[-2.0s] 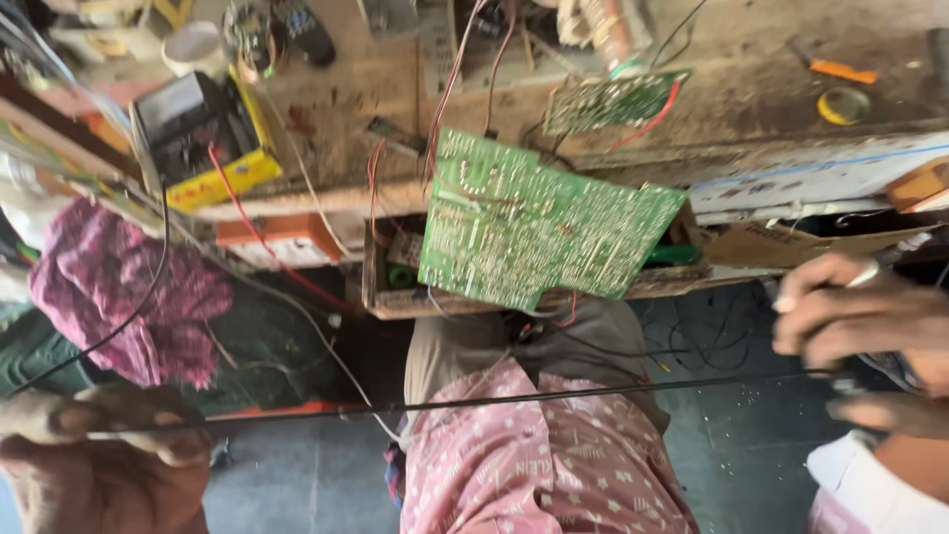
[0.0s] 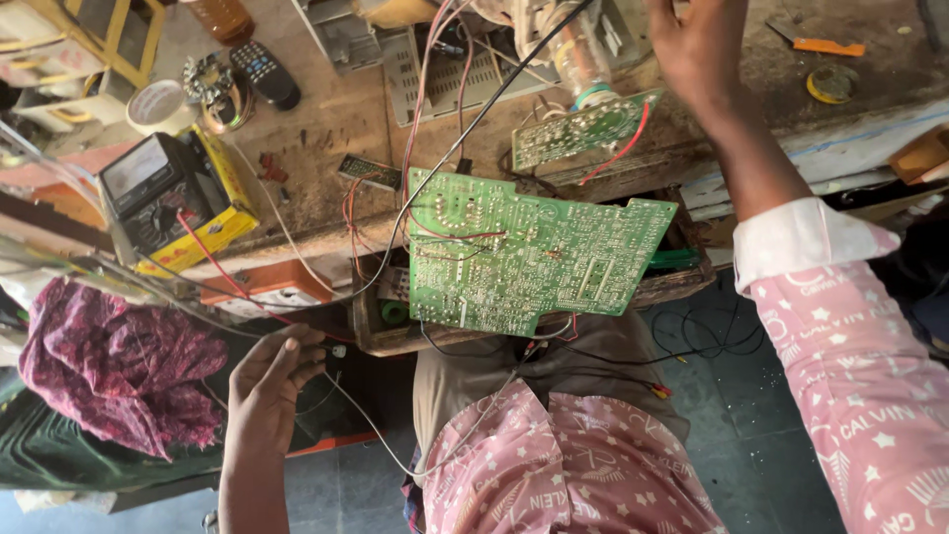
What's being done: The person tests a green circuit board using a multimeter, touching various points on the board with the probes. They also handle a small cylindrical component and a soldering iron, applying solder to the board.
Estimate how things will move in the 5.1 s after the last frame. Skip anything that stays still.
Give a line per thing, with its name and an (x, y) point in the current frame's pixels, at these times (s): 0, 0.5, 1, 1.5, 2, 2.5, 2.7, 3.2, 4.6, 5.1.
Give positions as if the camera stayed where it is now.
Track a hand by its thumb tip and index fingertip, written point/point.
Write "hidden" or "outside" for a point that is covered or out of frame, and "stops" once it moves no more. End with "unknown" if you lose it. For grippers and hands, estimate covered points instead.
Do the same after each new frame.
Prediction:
red multimeter probe with lead: (274, 314) (274, 314) (274, 314) (354, 391) (424, 457) (419, 454) (434, 433) (526, 421) (548, 398) (547, 385)
left hand: (290, 346)/(304, 326) (289, 339)/(294, 323) (322, 315)/(303, 314) (391, 372)/(395, 372) (383, 428)/(413, 431) (357, 473)/(387, 489) (325, 502)/(357, 509) (334, 434)/(358, 442) (182, 280)/(173, 290) unknown

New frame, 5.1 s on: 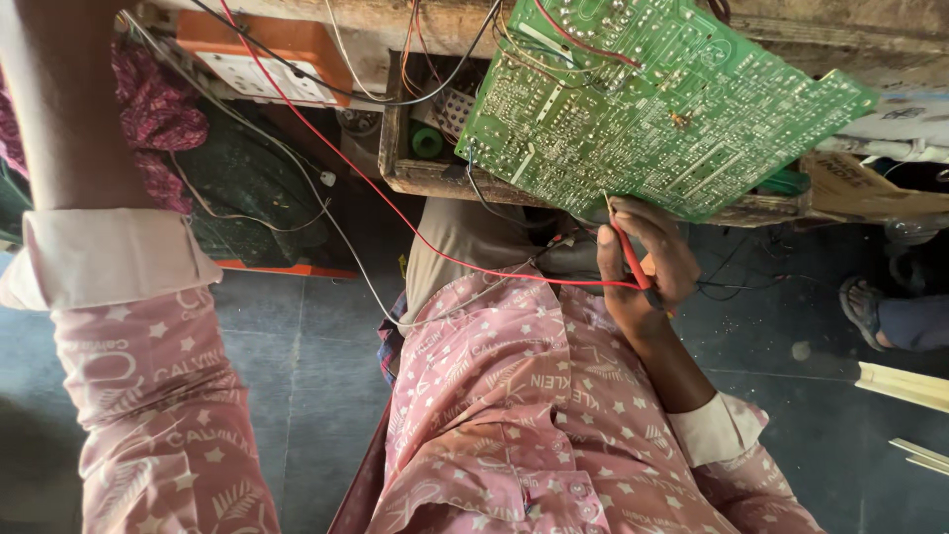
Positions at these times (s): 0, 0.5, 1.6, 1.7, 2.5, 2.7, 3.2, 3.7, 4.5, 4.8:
red multimeter probe with lead: (633, 263) (633, 257) (639, 249) (639, 249) (630, 254) (631, 252) (631, 251) (685, 275) (802, 236) (799, 232)
right hand: (607, 226)/(621, 215) (606, 223)/(620, 211) (613, 212)/(624, 198) (612, 212)/(623, 198) (602, 220)/(615, 208) (603, 219)/(616, 206) (606, 212)/(615, 202) (660, 233)/(677, 226) (781, 189)/(805, 180) (774, 185)/(799, 174)

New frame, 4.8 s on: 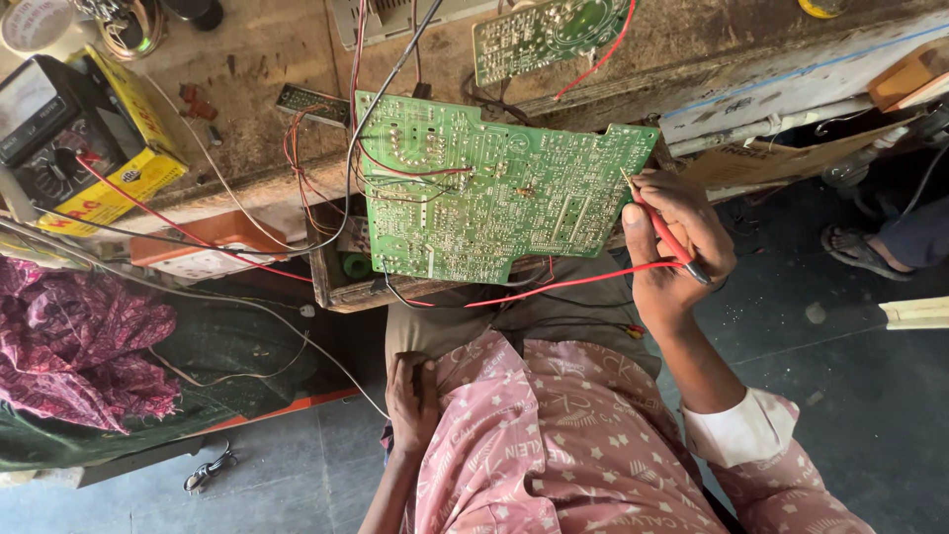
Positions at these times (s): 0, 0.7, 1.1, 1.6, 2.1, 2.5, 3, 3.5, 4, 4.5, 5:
red multimeter probe with lead: (669, 237) (679, 217) (687, 206) (692, 228) (646, 265) (611, 289) (570, 278) (555, 269) (554, 264) stops
left hand: (427, 363)/(427, 361) (432, 360)/(425, 356) (377, 348)/(378, 348) (52, 171)/(31, 167) (96, 143)/(76, 150) (83, 179)/(55, 150) (228, 288)/(154, 269) (418, 376)/(394, 358) (420, 367)/(404, 347) stops
right hand: (632, 207)/(645, 193) (638, 195)/(654, 176) (658, 205)/(666, 179) (656, 214)/(665, 196) (609, 238)/(626, 222) (576, 266)/(579, 245) (539, 262)/(546, 245) (525, 253)/(526, 237) stops

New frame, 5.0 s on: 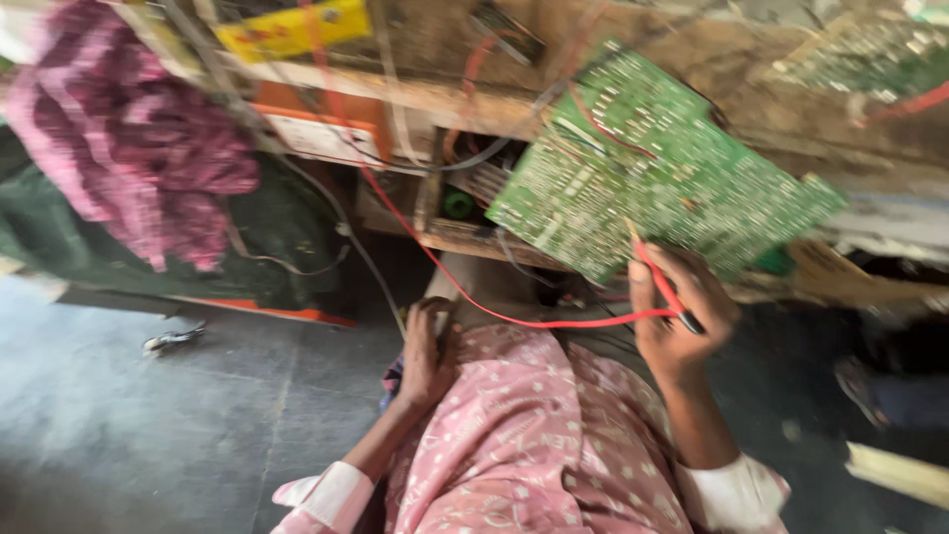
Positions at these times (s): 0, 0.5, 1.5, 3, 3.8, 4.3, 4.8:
right hand: (642, 260)/(652, 247) (643, 256)/(651, 245) (643, 260)/(652, 245) (632, 251)/(643, 234) (633, 247)/(644, 230) stops

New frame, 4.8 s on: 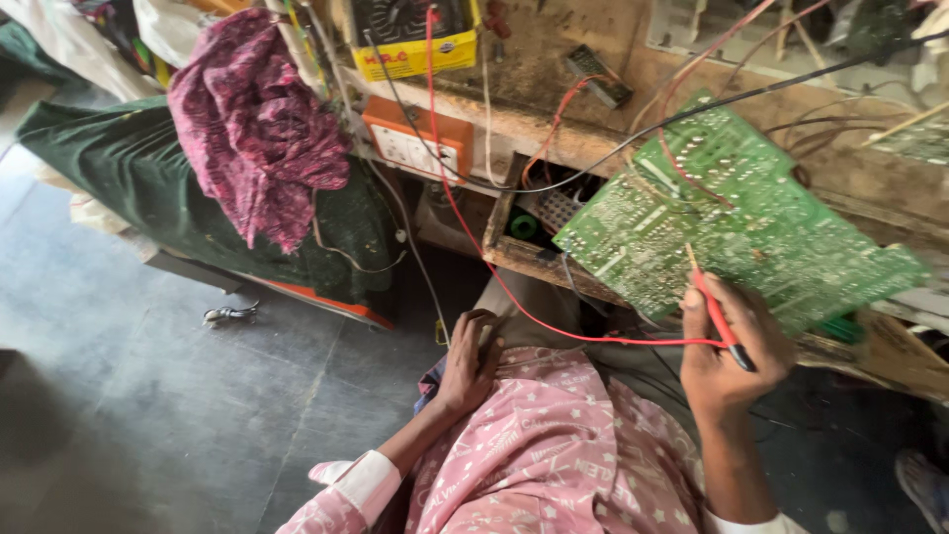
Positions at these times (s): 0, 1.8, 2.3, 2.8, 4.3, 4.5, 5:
large green circuit board: (730, 237) (730, 237) (730, 237) (730, 237) (731, 222) (729, 240) (850, 301)
red multimeter probe with lead: (719, 317) (648, 404) stops
left hand: (499, 342)/(495, 319) (489, 309)/(480, 292) outside (748, 492)/(786, 467) (578, 232)/(581, 210) (601, 290)/(608, 258) outside/(884, 524)
right hand: (697, 286)/(708, 275) outside (698, 448)/(697, 434) (683, 393)/(685, 372) (836, 315)/(864, 273) (850, 313)/(859, 255) (734, 310)/(725, 264)

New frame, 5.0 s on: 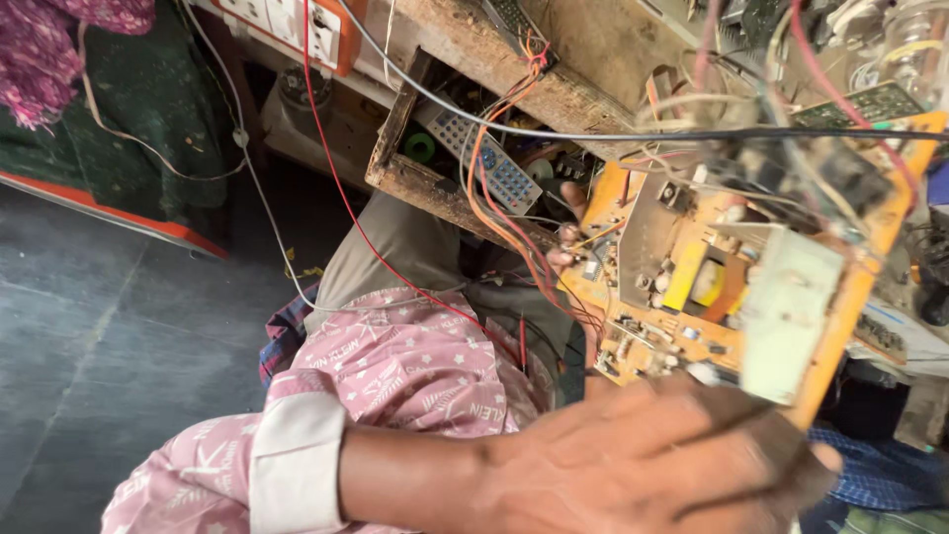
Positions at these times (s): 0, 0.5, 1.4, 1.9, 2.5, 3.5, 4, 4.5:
large green circuit board: (734, 267) (729, 272) (631, 197) (609, 204) (606, 200) (604, 199) (613, 147) (605, 155)
left hand: (703, 532)/(786, 472) (634, 405)/(665, 364) (582, 288)/(576, 245) (551, 244)/(551, 207) (550, 236)/(553, 199) (548, 235)/(551, 196) (567, 193)/(569, 171) (534, 167)/(541, 141)
right hand: (618, 264)/(612, 220) (619, 254)/(618, 212) (681, 313)/(728, 281) (654, 316)/(710, 296) (651, 315)/(704, 295) (645, 313)/(686, 293) (628, 267)/(643, 248) (612, 280)/(611, 286)

